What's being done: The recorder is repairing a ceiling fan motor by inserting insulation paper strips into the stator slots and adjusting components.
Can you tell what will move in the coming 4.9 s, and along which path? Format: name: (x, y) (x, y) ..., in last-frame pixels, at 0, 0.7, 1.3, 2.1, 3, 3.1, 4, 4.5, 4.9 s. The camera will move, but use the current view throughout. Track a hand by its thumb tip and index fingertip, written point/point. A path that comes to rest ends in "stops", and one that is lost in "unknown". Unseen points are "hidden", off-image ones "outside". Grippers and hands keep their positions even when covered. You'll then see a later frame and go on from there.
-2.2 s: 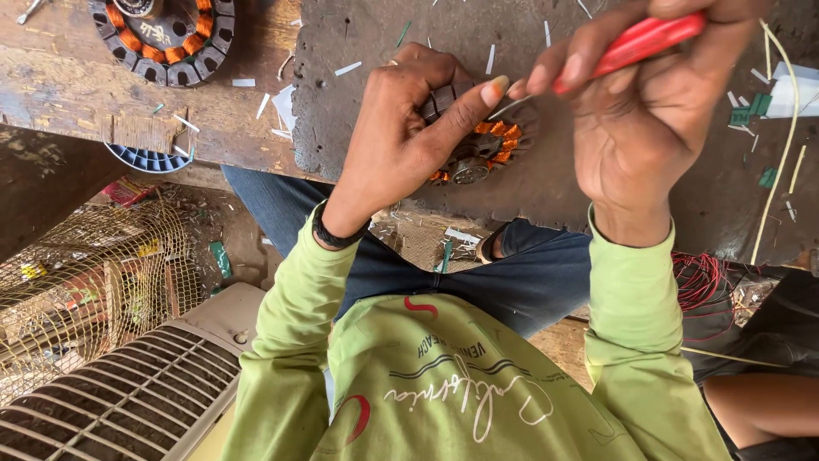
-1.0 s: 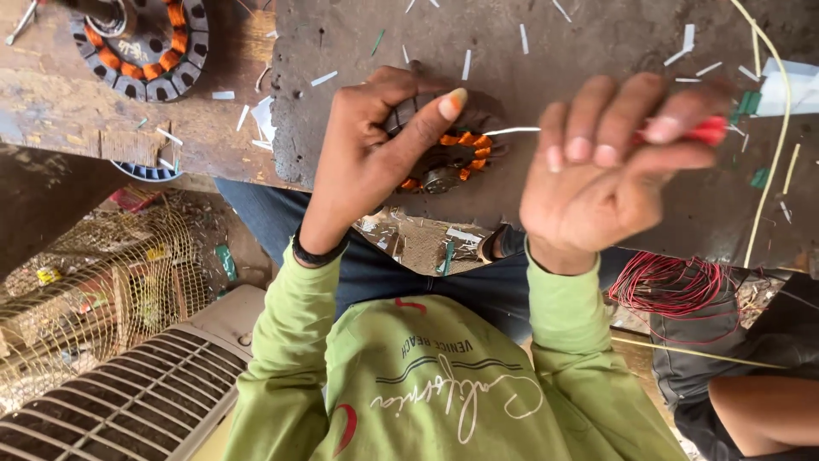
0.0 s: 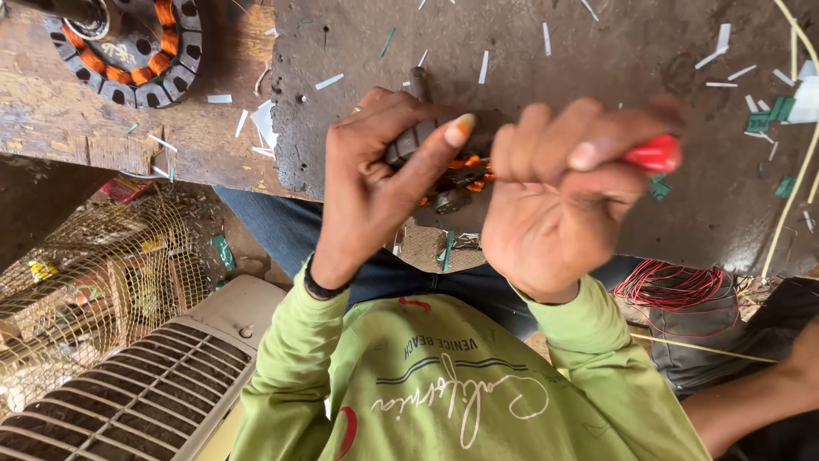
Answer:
fan stator with copper coils and shaft: (438, 156) (431, 183) (446, 207) (433, 210) (394, 195) (388, 189) (391, 172) (402, 145) (398, 147)
red-handled screwdriver: (614, 159) (530, 91) (518, 114) stops
left hand: (462, 132)/(453, 119) (425, 194)/(419, 168) (438, 232)/(429, 198) (431, 233)/(429, 193) (406, 255)/(358, 138) (385, 221)/(360, 120) (368, 133)/(380, 118) (390, 93)/(405, 94) (396, 105)/(409, 106)
right hand: (596, 169)/(586, 163) (524, 128)/(540, 91) (463, 219)/(477, 173) (456, 215)/(487, 183) (405, 238)/(430, 227) (387, 256)/(410, 227) (417, 212)/(415, 159) (408, 142)/(422, 120) (408, 147)/(416, 135)

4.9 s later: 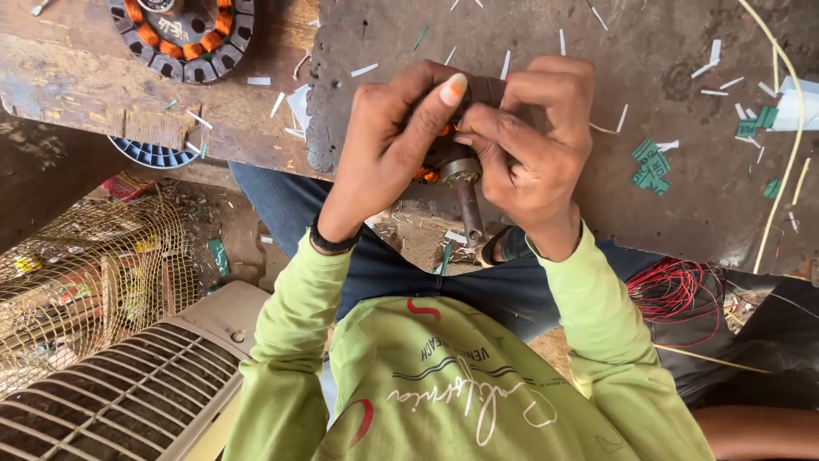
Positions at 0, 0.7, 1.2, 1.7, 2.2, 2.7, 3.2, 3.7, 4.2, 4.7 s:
fan stator with copper coils and shaft: (450, 128) (455, 136) (465, 142) (477, 161) (480, 163) (472, 149) (475, 152) (476, 147) (480, 144) (483, 142)
red-handled screwdriver: (571, 99) (571, 99) (571, 99) (571, 99) (571, 99) (573, 100) (565, 227) (542, 228) (504, 210) (503, 201)
left hand: (457, 87)/(463, 92) (469, 97)/(478, 94) (474, 118)/(478, 121) (479, 166)/(489, 149) (478, 169)/(482, 150) (458, 139)/(475, 126) (464, 143)/(474, 129) (462, 137)/(477, 120) (465, 135)/(475, 116) (463, 136)/(471, 115)
right hand: (456, 131)/(469, 117) (473, 133)/(476, 129) (484, 150)/(521, 93) (485, 184)/(500, 134) (505, 176)/(518, 125) (582, 127)/(578, 90) (591, 247)/(619, 238) (559, 244)/(570, 233) (519, 225)/(520, 210) (522, 218)/(519, 207)

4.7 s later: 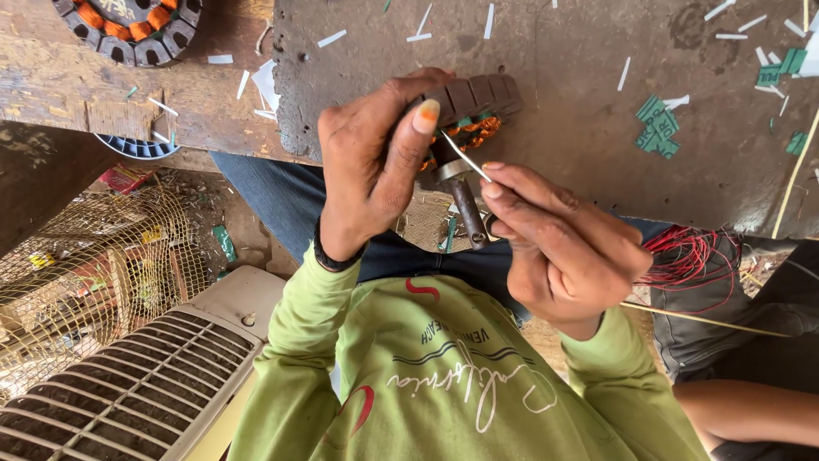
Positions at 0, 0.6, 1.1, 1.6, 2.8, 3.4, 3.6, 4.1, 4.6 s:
fan stator with copper coils and shaft: (456, 110) (468, 108) (464, 108) (458, 127) (474, 186) (493, 190) (484, 183) (468, 159) (475, 139)
red-handled screwdriver: (484, 175) (476, 146) (590, 50) (597, 6) stops
left hand: (431, 105)/(442, 79) (452, 96)/(459, 77) (442, 118)/(456, 82) (463, 147)/(456, 104) (469, 235)/(476, 163) (477, 234)/(486, 177) (470, 212)/(467, 158) (451, 178)/(447, 142) (467, 159)/(457, 123)
right hand: (505, 193)/(500, 182) (496, 179)/(483, 164) (615, 89)/(600, 47) (535, 90)/(549, 53) (516, 200)/(511, 185) (530, 208)/(529, 196) (511, 201)/(540, 161) (650, 226)/(637, 114) (500, 150)/(513, 140)

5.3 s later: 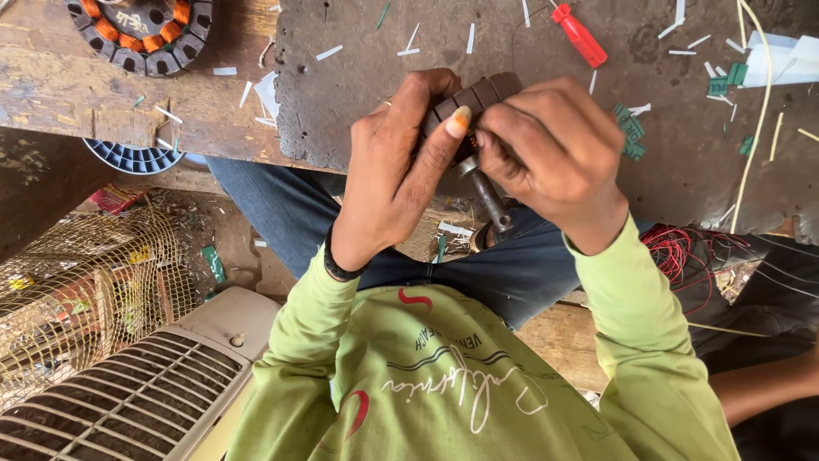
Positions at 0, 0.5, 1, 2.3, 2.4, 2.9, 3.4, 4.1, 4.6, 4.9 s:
left hand: (461, 118)/(453, 95) (466, 118)/(450, 90) (470, 110)/(451, 88) (437, 86)/(438, 76) (441, 90)/(441, 82) (450, 96)/(444, 85) (450, 102)/(446, 89) (455, 93)/(448, 82) (466, 99)/(457, 86) (466, 97)/(459, 85)
right hand: (475, 120)/(491, 111) (466, 129)/(494, 109) (483, 113)/(507, 110) (492, 105)/(497, 90) (473, 106)/(483, 90) (481, 108)/(486, 95) (463, 105)/(494, 99) (466, 106)/(495, 101) (474, 98)/(508, 88) (474, 101)/(505, 94)

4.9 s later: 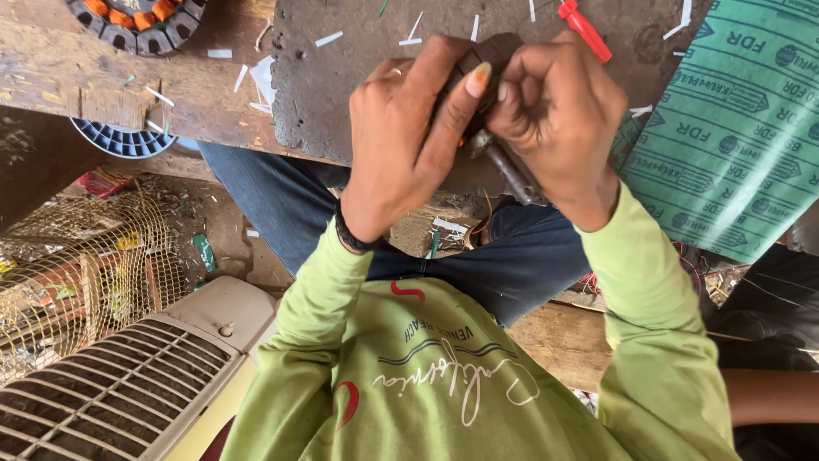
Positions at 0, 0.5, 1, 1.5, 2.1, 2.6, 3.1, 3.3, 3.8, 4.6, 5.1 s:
fan stator with copper coils and shaft: (471, 90) (470, 94) (467, 88) (464, 99) (478, 98) (479, 100) (482, 102) (478, 93) (474, 95) (458, 100) (459, 114)
small green insulation paper piece: hidden (470, 97) hidden hidden hidden hidden hidden (488, 86) (522, 145) (560, 212) hidden
left hand: (481, 73)/(474, 62) (461, 72)/(458, 63) (463, 70)/(454, 72) (460, 86)/(451, 81) (487, 93)/(466, 86) (488, 87)/(470, 81) (489, 87)/(475, 72) (468, 70)/(461, 68) (484, 81)/(472, 70) (434, 82)/(441, 69) (430, 115)/(446, 90)
right hand: (487, 81)/(519, 76) (481, 109)/(501, 83) (485, 88)/(479, 82) (495, 97)/(497, 82) (491, 102)/(522, 90) (494, 103)/(527, 95) (497, 127)/(530, 103) (568, 68)/(582, 50) (522, 79)/(519, 82) (602, 213)/(589, 213) (643, 217)/(673, 196)

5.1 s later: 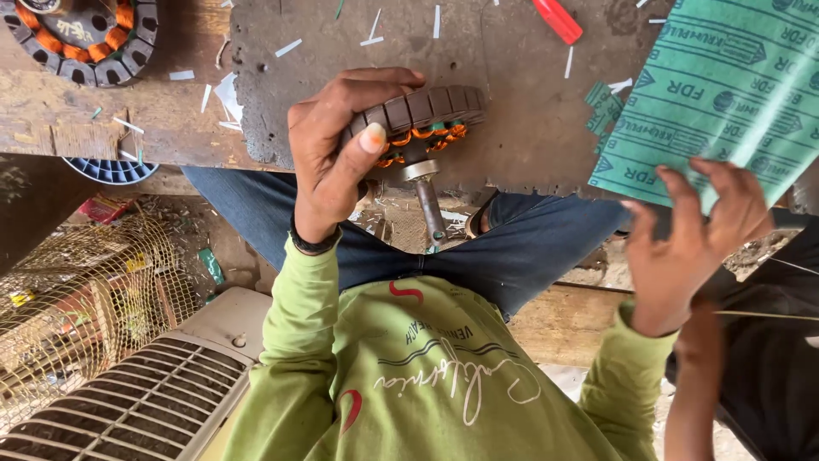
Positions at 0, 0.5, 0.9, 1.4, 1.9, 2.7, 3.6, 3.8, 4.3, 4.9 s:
fan stator with copper coils and shaft: (413, 125) (421, 128) (433, 131) (436, 104) (434, 116) (413, 120) (338, 84) (355, 97) (400, 125) (398, 127)
red-handled screwdriver: (550, 13) (550, 13) (550, 13) (550, 13) (550, 13) (550, 13) (550, 13) (550, 13) (553, 4) (654, 97)
large green printed insulation sheet: (714, 100) (753, 113) (797, 101) outside stops
small green insulation paper piece: hidden hidden (469, 102) (469, 102) (469, 102) (469, 102) (411, 165) (411, 167) hidden hidden
small green insulation paper piece: hidden hidden hidden hidden (560, 171) hidden hidden (514, 130) (526, 125) (526, 125)
left hand: (379, 132)/(400, 100) (383, 135)/(406, 93) (399, 144)/(423, 103) (400, 79)/(414, 46) (379, 89)/(437, 62) (415, 161)/(440, 65) (303, 54)/(308, 13) (315, 58)/(343, 23) (366, 83)/(396, 51) (364, 101)/(385, 79)
right hand: (631, 202)/(661, 177) (633, 215)/(687, 168) (784, 127)/outside (603, 157)/(622, 131) (552, 186)/(557, 174) (394, 230)/(396, 227) (437, 193)/(437, 190) (518, 134)/(516, 122) (552, 40)/(568, 10) (675, 120)/(697, 96)

